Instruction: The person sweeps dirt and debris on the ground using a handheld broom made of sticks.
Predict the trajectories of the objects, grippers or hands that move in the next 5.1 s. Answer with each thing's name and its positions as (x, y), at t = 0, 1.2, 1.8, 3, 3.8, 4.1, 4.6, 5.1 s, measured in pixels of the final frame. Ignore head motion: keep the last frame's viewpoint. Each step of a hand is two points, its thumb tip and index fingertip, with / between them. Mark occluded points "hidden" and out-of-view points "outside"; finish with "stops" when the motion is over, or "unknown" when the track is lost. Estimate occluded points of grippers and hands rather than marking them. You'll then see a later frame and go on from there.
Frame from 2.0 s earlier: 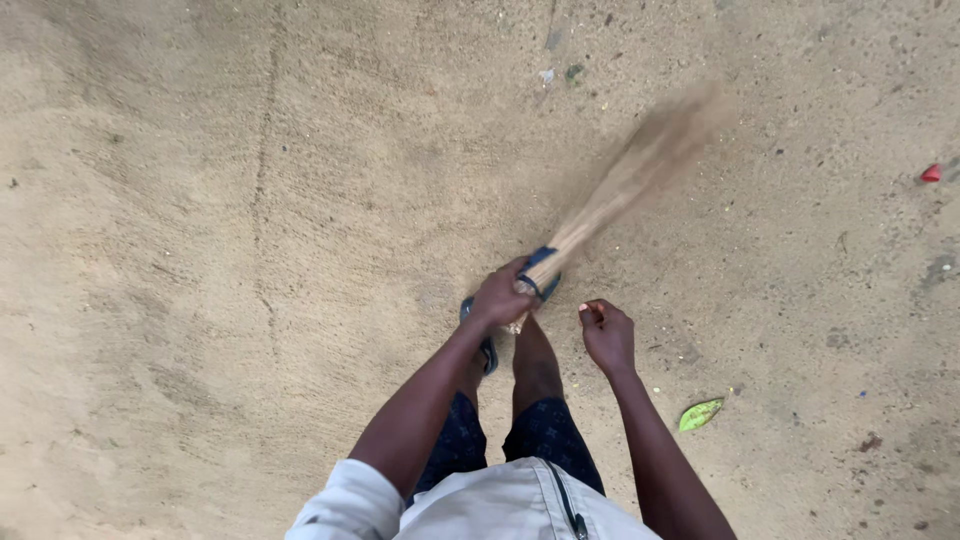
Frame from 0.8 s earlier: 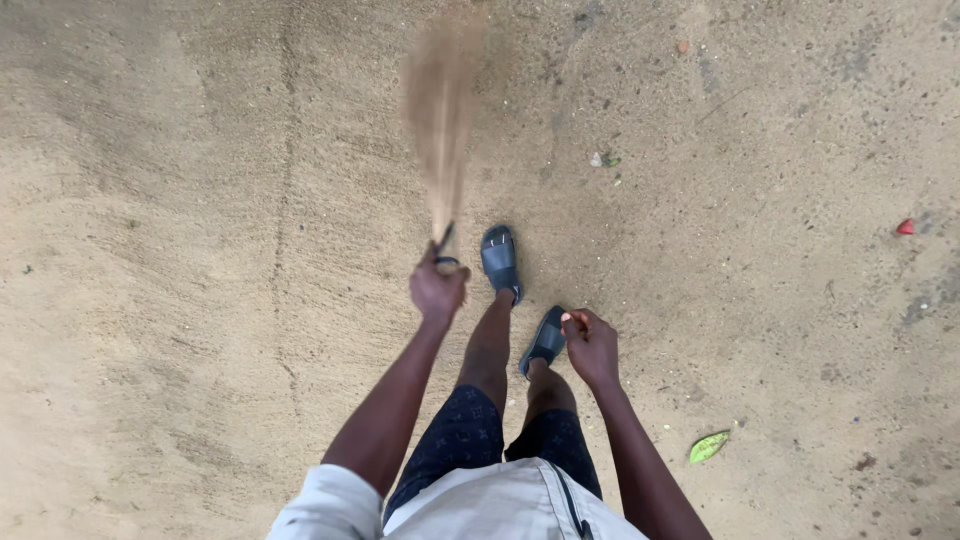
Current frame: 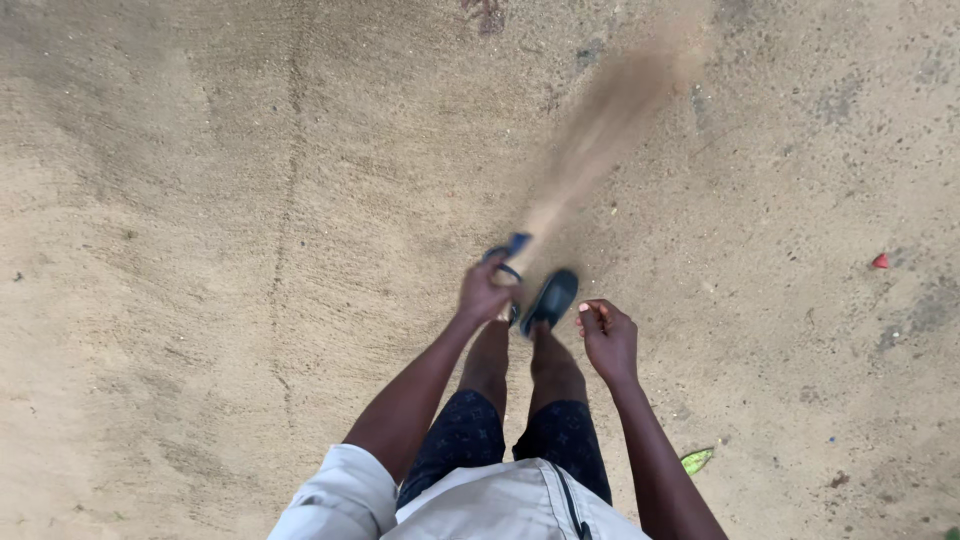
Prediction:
stick broom with blue binding: (573, 165) (486, 74) (738, 59) outside outside outside outside outside
left hand: (521, 291)/(512, 253) (533, 185)/(491, 160) (643, 177)/(636, 136) (546, 8)/outside outside outside outside outside
right hand: (583, 307)/(580, 309) (670, 229)/(662, 233) (713, 191)/(703, 198) (716, 32)/(702, 48) outside outside outside outside

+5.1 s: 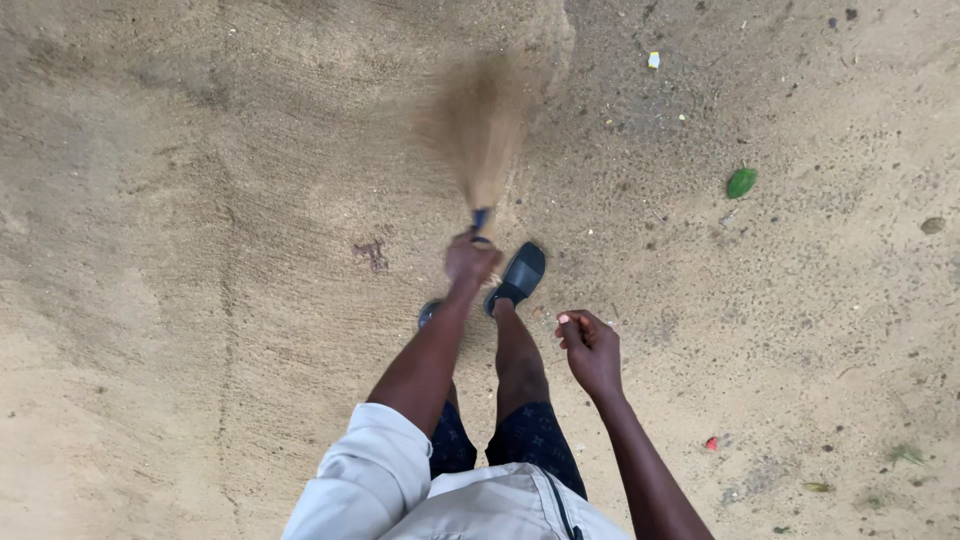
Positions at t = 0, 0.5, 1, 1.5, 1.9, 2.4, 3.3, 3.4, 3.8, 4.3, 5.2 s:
stick broom with blue binding: (483, 162) (567, 115) (563, 102) outside (623, 34) outside outside outside outside outside outside
small white and yellow wrapper: (654, 60) (654, 60) (654, 60) (819, 188) (815, 212) stops
left hand: (496, 258)/(477, 230) (527, 247)/(507, 205) (539, 203)/(528, 185) (482, 128)/(447, 91) (576, 141)/(566, 122) (538, 88)/(501, 55) (670, 66)/(643, 64) (700, 86)/(679, 87) (834, 28)/(823, 29) outside (902, 76)/(848, 141)
right hand: (562, 319)/(557, 321) (602, 291)/(594, 292) (602, 248)/(594, 254) (597, 187)/(588, 194) (607, 182)/(596, 191) (630, 149)/(619, 157) (754, 103)/(735, 111) (756, 106)/(738, 114) (830, 85)/(806, 98) outside outside

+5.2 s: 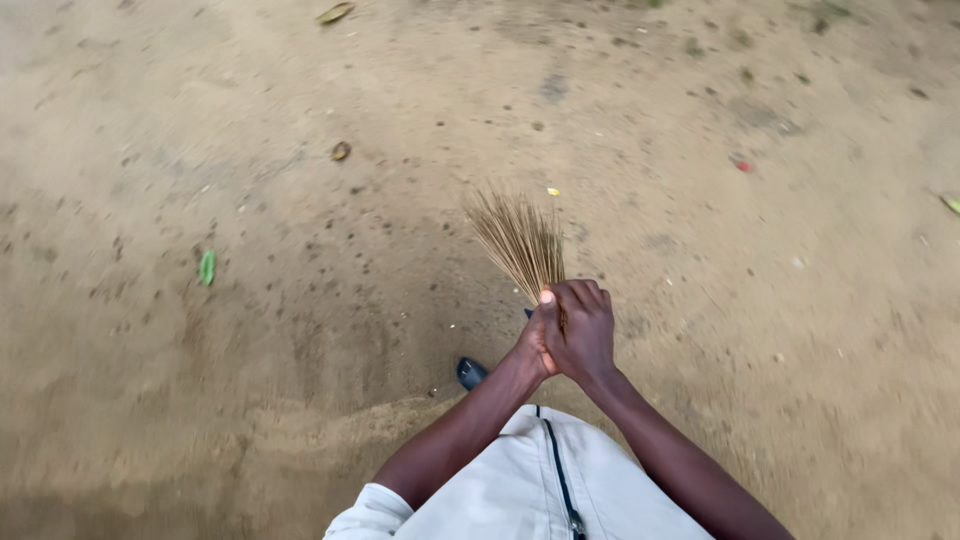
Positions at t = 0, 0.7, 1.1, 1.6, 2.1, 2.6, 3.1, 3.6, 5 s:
stick broom with blue binding: (533, 267) (704, 426) (705, 440) (589, 396) (530, 361) (568, 346) (585, 362) (492, 367) (105, 421)
left hand: (556, 296)/(581, 301) (690, 437)/(709, 462) (693, 450)/(710, 486) (602, 415)/(622, 446) (556, 397)/(578, 422) (593, 418)/(611, 440) (603, 424)/(622, 439) (541, 396)/(561, 406) (199, 381)/(216, 370)
right hand: (545, 302)/(550, 290) (715, 480)/(721, 470) (711, 498)/(712, 488) (597, 453)/(600, 448) (534, 420)/(543, 416) (580, 453)/(586, 441) (611, 470)/(612, 462) (533, 454)/(537, 445) (78, 452)/(89, 444)

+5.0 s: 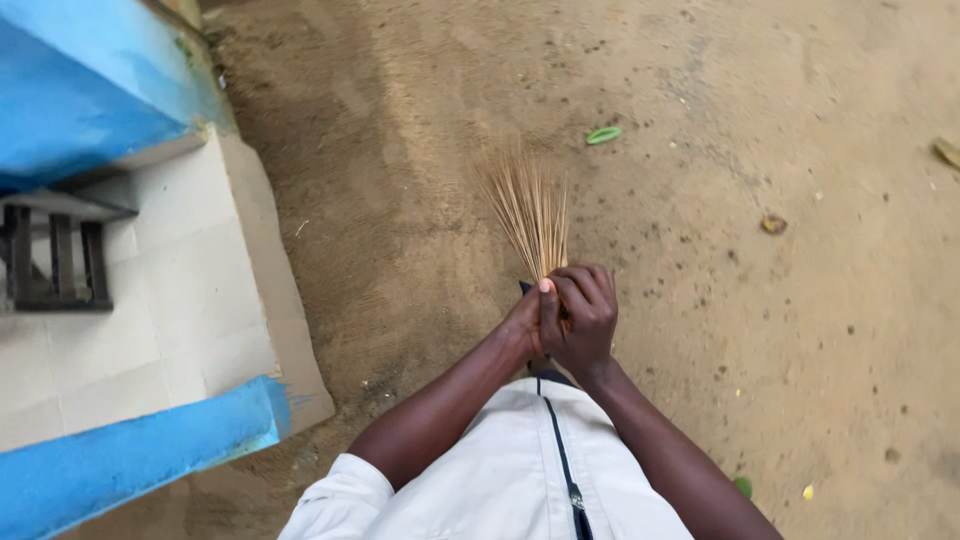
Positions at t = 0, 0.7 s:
stick broom with blue binding: (538, 243) (516, 64)
left hand: (568, 277)/(584, 289) (548, 99)/(567, 103)
right hand: (545, 284)/(549, 284) (528, 67)/(531, 67)

